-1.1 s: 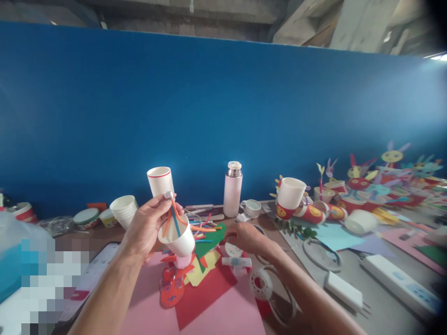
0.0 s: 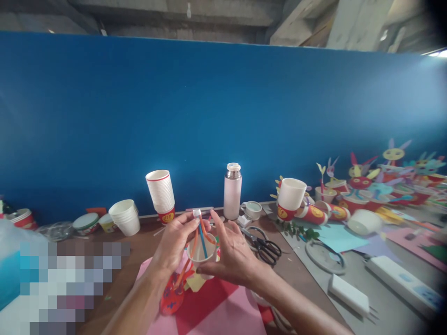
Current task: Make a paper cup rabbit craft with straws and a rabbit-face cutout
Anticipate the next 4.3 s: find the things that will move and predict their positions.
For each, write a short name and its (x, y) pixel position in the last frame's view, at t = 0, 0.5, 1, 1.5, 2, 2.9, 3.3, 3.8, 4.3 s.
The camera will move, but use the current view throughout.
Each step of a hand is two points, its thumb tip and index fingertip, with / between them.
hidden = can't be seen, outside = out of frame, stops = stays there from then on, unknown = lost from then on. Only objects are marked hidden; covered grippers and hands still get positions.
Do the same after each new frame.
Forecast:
white paper cup with orange and blue straws: (203, 253) (206, 255) (208, 242) (207, 241) (203, 242) (206, 243) (211, 232) stops
left hand: (202, 219)/(204, 215) (204, 219)/(205, 214) (202, 217)/(203, 208) (215, 244)/(210, 210) (209, 239)/(206, 211) (209, 235)/(206, 210) (197, 227)/(201, 231) (202, 235)/(200, 242) (203, 237)/(204, 235)
right hand: (201, 270)/(213, 210) (205, 264)/(214, 209) (207, 253)/(217, 207) (208, 256)/(217, 208) (220, 235)/(213, 230) (223, 231)/(217, 232) (229, 224)/(225, 226) stops

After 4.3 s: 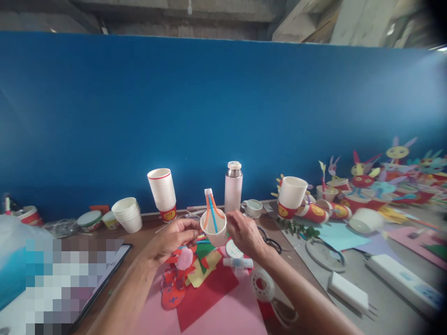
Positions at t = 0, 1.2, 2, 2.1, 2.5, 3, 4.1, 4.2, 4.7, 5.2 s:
white paper cup with orange and blue straws: (214, 228) (200, 244) (184, 271) (183, 276) (194, 289) (198, 288) (197, 293) (198, 293) (201, 299) (205, 298)
white rabbit-face cutout with green ears: (234, 249) (234, 249) (234, 249) (234, 249) (234, 249) (234, 249) (232, 234) (224, 230) (214, 231) (212, 228)
left hand: (203, 234)/(205, 232) (196, 214)/(204, 210) (187, 223)/(192, 220) (184, 227)/(191, 222) (199, 232)/(206, 234) (204, 234)/(211, 234) (210, 241)/(213, 242) (212, 241)/(215, 245) (219, 248)/(222, 251) (212, 235)/(219, 258)
right hand: (230, 222)/(225, 222) (218, 235)/(211, 233) unknown

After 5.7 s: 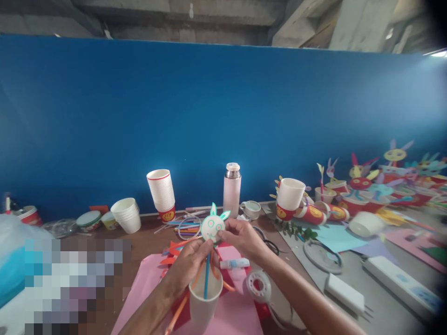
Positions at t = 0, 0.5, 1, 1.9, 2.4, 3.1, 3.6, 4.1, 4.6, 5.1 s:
white paper cup with orange and blue straws: (205, 297) (204, 300) (204, 302) (198, 305) (186, 283) (163, 264) (164, 264) (161, 260) (144, 251) (145, 251)
white rabbit-face cutout with green ears: (213, 228) (214, 232) (212, 232) (206, 233) (225, 219) (219, 240) (221, 244) stops
left hand: (214, 239)/(217, 260) (221, 252)/(219, 267) (214, 243)/(220, 257) (214, 246)/(219, 257) (199, 233)/(205, 233) (171, 219)/(177, 212) (173, 221)/(179, 214) (167, 217)/(172, 211) (138, 209)/(149, 202) (139, 209)/(148, 203)
right hand: (218, 232)/(219, 238) (222, 235)/(221, 239) (220, 234)/(218, 239) (212, 238)/(211, 239) (228, 223)/(227, 227) (228, 242)/(226, 237) (249, 228)/(246, 230) (269, 222)/(273, 233) (256, 235)/(262, 246) (251, 240)/(255, 250)

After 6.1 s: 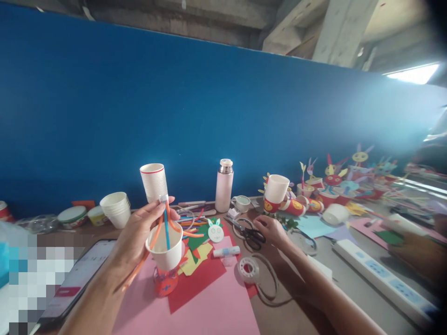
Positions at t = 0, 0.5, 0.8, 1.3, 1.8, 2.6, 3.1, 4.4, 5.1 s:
white paper cup with orange and blue straws: (166, 247) (166, 247) (166, 247) (178, 252) (189, 260) (187, 259) (189, 252) (197, 251) (199, 253)
white glue stick: (226, 251) (226, 251) (226, 251) (226, 251) (228, 251) (228, 236) (217, 207) (215, 218) (217, 218)
left hand: (168, 206)/(173, 200) (169, 206)/(171, 203) (170, 206)/(172, 202) (179, 209)/(183, 206) (194, 214)/(197, 216) (194, 214)/(196, 215) (197, 215)/(200, 214) (202, 219)/(209, 209) (203, 221)/(209, 216)
right hand: (256, 221)/(255, 226) (247, 234)/(243, 227) (250, 236)/(246, 229) (254, 236)/(251, 232) (229, 251)/(224, 249) (230, 236)/(227, 238) (221, 211)/(216, 204) (211, 220)/(214, 219) (215, 217)/(219, 220)

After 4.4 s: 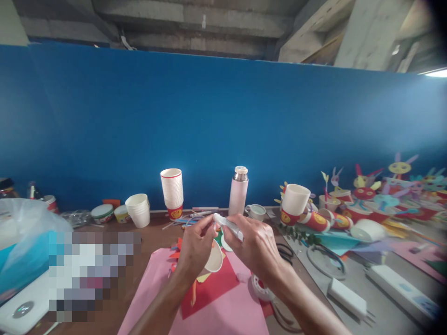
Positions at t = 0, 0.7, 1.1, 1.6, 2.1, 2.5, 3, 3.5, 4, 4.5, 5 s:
white glue stick: (230, 225) (232, 225) (232, 225) (234, 226) (234, 226) (233, 227) (233, 227) (236, 222) (236, 222) (239, 221) (232, 225)
right hand: (226, 227)/(229, 226) (230, 224)/(234, 227) (230, 223)/(233, 226) (232, 222)/(234, 229) (230, 222)/(230, 231) (228, 223)/(228, 233) (228, 225)/(226, 229) (234, 219)/(232, 222) (234, 220)/(234, 224) (237, 219)/(235, 220) (231, 223)/(230, 223)

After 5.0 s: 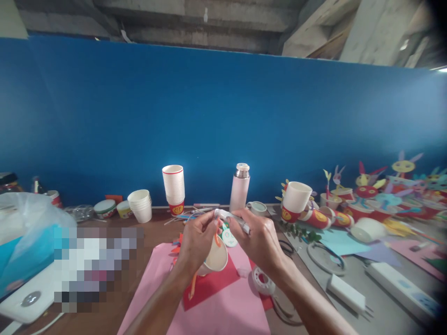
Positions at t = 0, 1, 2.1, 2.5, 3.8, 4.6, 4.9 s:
white paper cup with orange and blue straws: (214, 257) (216, 257) (210, 253) (208, 251) (226, 251) (220, 234) (225, 236)
white glue stick: (234, 221) (234, 221) (243, 234) (244, 250) stops
left hand: (219, 221)/(224, 217) (219, 222)/(225, 218) (211, 214)/(212, 210) (204, 209)/(207, 206) (223, 218)/(219, 211) (203, 211)/(202, 206) (211, 214)/(209, 208)
right hand: (232, 219)/(231, 218) (232, 218)/(233, 221) (248, 237)/(242, 235) (254, 247)/(247, 245) (233, 253)/(232, 218) (229, 256)/(231, 229) (225, 256)/(224, 234)

